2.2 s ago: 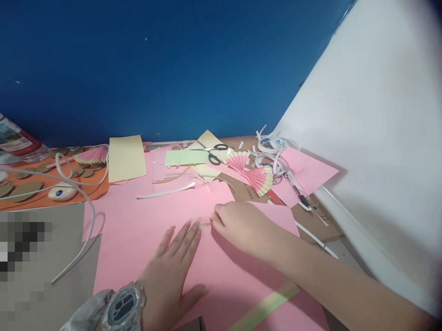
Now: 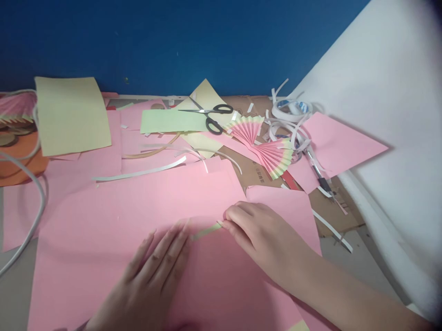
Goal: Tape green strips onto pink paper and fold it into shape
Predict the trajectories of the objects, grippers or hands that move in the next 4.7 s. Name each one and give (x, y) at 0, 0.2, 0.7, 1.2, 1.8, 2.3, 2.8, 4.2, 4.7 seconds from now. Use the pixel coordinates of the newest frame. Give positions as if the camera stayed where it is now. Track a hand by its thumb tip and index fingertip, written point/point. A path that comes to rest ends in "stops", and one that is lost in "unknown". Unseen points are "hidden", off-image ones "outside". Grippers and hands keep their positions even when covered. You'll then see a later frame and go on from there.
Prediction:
narrow green paper strip: (199, 235) (200, 241) (208, 237) (210, 236) (209, 235) (209, 235) (202, 240) (225, 227) (229, 226)
pink paper sheet with green and yellow border: (220, 292) (221, 301) (231, 300) (227, 298) (226, 298) (226, 299) (225, 305) (238, 291) (240, 287)
left hand: (191, 312)/(194, 243) (194, 330)/(195, 252) (213, 316)/(211, 241) (212, 317)/(212, 242) (212, 316)/(204, 240) (215, 318)/(208, 240) (211, 322)/(199, 247) (227, 297)/(223, 232) (228, 293)/(227, 232)
right hand: (232, 221)/(233, 234) (234, 228)/(233, 239) (231, 227)/(233, 238) (229, 226)/(233, 237) (231, 228)/(231, 237) (233, 228)/(232, 236) (232, 227)/(233, 239) (250, 222)/(257, 232) (245, 220)/(252, 233)

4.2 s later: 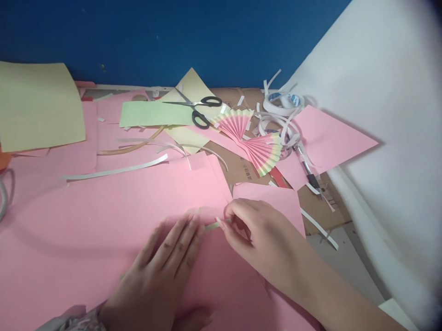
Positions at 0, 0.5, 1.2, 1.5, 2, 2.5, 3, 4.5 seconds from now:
right hand: (233, 221)/(239, 232) (228, 219)/(234, 232) (228, 219)/(232, 231) (228, 219)/(232, 232) (230, 220)/(231, 232) (229, 221)/(229, 229) (228, 217)/(232, 229) (239, 211)/(238, 216)

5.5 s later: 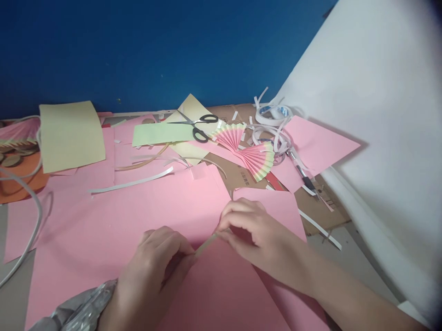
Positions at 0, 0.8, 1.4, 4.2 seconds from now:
narrow green paper strip: (204, 246) (206, 258) (209, 210) (188, 212)
pink paper sheet with green and yellow border: (220, 296) (219, 303) (224, 262) (216, 263)
narrow yellow paper strip: (146, 163) (146, 163) (146, 163) (135, 156)
left hand: (191, 255)/(188, 262) (196, 259)/(197, 267) (160, 214)/(159, 232) (127, 158)/(127, 163)
right hand: (225, 233)/(225, 246) (217, 246)/(223, 257) (252, 188)/(264, 201) (230, 272)/(206, 267)

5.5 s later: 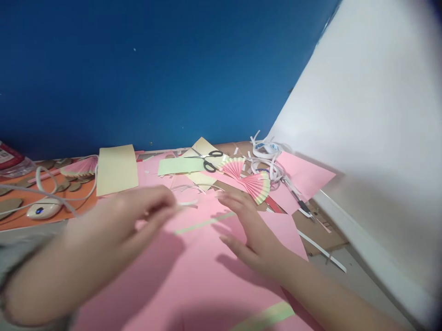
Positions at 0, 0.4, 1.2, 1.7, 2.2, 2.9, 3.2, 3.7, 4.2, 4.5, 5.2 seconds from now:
narrow yellow paper strip: (178, 208) (238, 211) (224, 194) (215, 226) (225, 221) (244, 217) (244, 218) (221, 242) stops
left hand: (185, 224)/(178, 234) (222, 231)/(219, 244) (223, 247)/(220, 255) (215, 230)/(215, 250) (214, 227)/(215, 248) (214, 240)/(218, 252) (214, 241)/(214, 255) (216, 241)/(212, 256) (217, 243)/(213, 258) (216, 242)/(212, 258) (216, 239)/(212, 257)
right hand: (222, 233)/(218, 199) (247, 196)/(231, 201) (229, 230)/(210, 212) (226, 228)/(207, 211) (232, 235)/(236, 244) (227, 240)/(233, 251) (227, 243)/(236, 252) (225, 241)/(238, 253) (226, 243)/(237, 256) (225, 244)/(232, 259) (226, 246)/(240, 252)

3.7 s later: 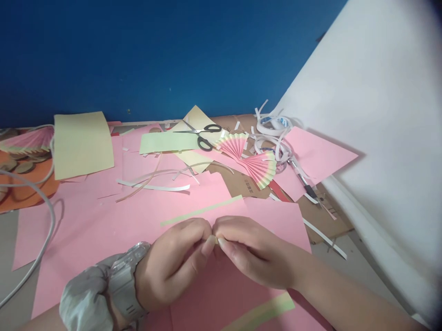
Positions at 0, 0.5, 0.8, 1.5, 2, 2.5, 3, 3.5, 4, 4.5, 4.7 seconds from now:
narrow yellow paper strip: (217, 241) (217, 242) (216, 242) (216, 242) (215, 241) (214, 240) (214, 230) (213, 229) (213, 229) (213, 236) (213, 237)
left hand: (211, 240)/(206, 259) (212, 243)/(206, 261) (211, 241)/(205, 261) (212, 239)/(206, 260) (211, 239)/(206, 259) (211, 237)/(204, 257) (207, 237)/(210, 244) (205, 236)/(209, 245) (206, 235)/(209, 246) (207, 238)/(210, 251) (206, 239)/(210, 253)
right hand: (223, 239)/(240, 255) (223, 241)/(237, 258) (222, 241)/(231, 261) (223, 244)/(241, 253) (222, 244)/(241, 253) (223, 244)/(238, 257) (227, 238)/(237, 248) (227, 237)/(238, 246) (226, 238)/(238, 247) (225, 239)/(239, 251) (224, 239)/(238, 252)

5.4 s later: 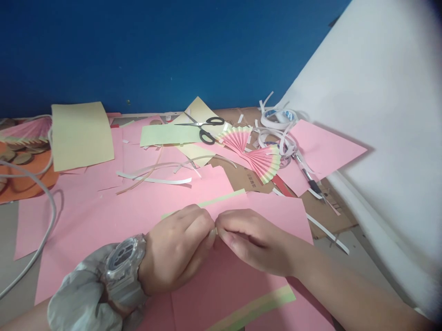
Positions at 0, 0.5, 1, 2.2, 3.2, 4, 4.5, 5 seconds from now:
narrow yellow paper strip: (216, 231) (215, 231) (215, 231) (215, 231) (216, 224) (213, 227) (125, 145) hidden
left hand: (209, 233)/(213, 246) (209, 233)/(212, 245) (208, 236)/(211, 248) (209, 232)/(209, 248) (208, 228)/(212, 238) (209, 233)/(209, 248) (51, 156)/(75, 212) unknown
right hand: (224, 231)/(242, 244) (225, 233)/(243, 244) (224, 236)/(237, 248) (224, 236)/(239, 245) (226, 232)/(240, 241) (228, 235)/(230, 247) (294, 166)/(293, 185) (333, 151)/(331, 85)

